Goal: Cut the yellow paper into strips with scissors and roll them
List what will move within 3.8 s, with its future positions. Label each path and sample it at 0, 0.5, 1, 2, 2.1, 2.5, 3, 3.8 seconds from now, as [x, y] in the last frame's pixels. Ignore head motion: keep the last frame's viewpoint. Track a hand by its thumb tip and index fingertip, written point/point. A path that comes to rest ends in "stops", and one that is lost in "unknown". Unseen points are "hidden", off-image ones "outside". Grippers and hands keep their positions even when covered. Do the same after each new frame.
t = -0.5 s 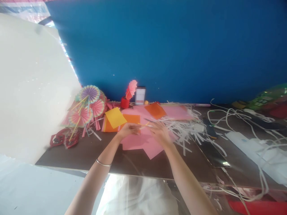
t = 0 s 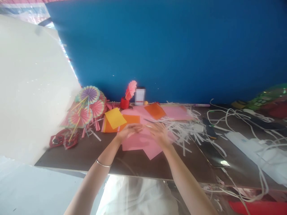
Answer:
left hand: [139, 130]/[142, 125] [141, 129]/[143, 131] stops

